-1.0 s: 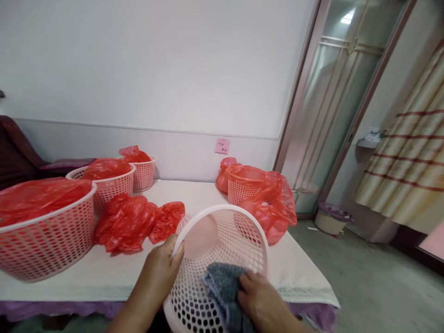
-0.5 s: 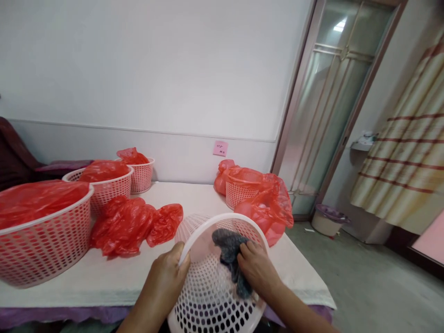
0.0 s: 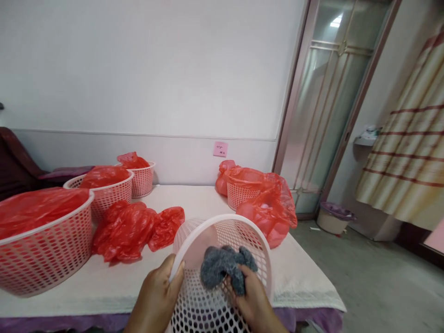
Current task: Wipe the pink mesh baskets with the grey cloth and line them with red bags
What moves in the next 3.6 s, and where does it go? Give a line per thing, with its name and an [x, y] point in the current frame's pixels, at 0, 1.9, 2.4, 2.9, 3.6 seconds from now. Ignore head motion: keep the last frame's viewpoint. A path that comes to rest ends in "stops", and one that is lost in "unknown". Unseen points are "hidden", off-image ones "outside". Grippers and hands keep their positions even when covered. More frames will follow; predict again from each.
empty pink mesh basket: [221, 276] hidden [242, 293] [239, 288] [229, 281]
grey cloth: [225, 265] hidden hidden [219, 260] [201, 275]

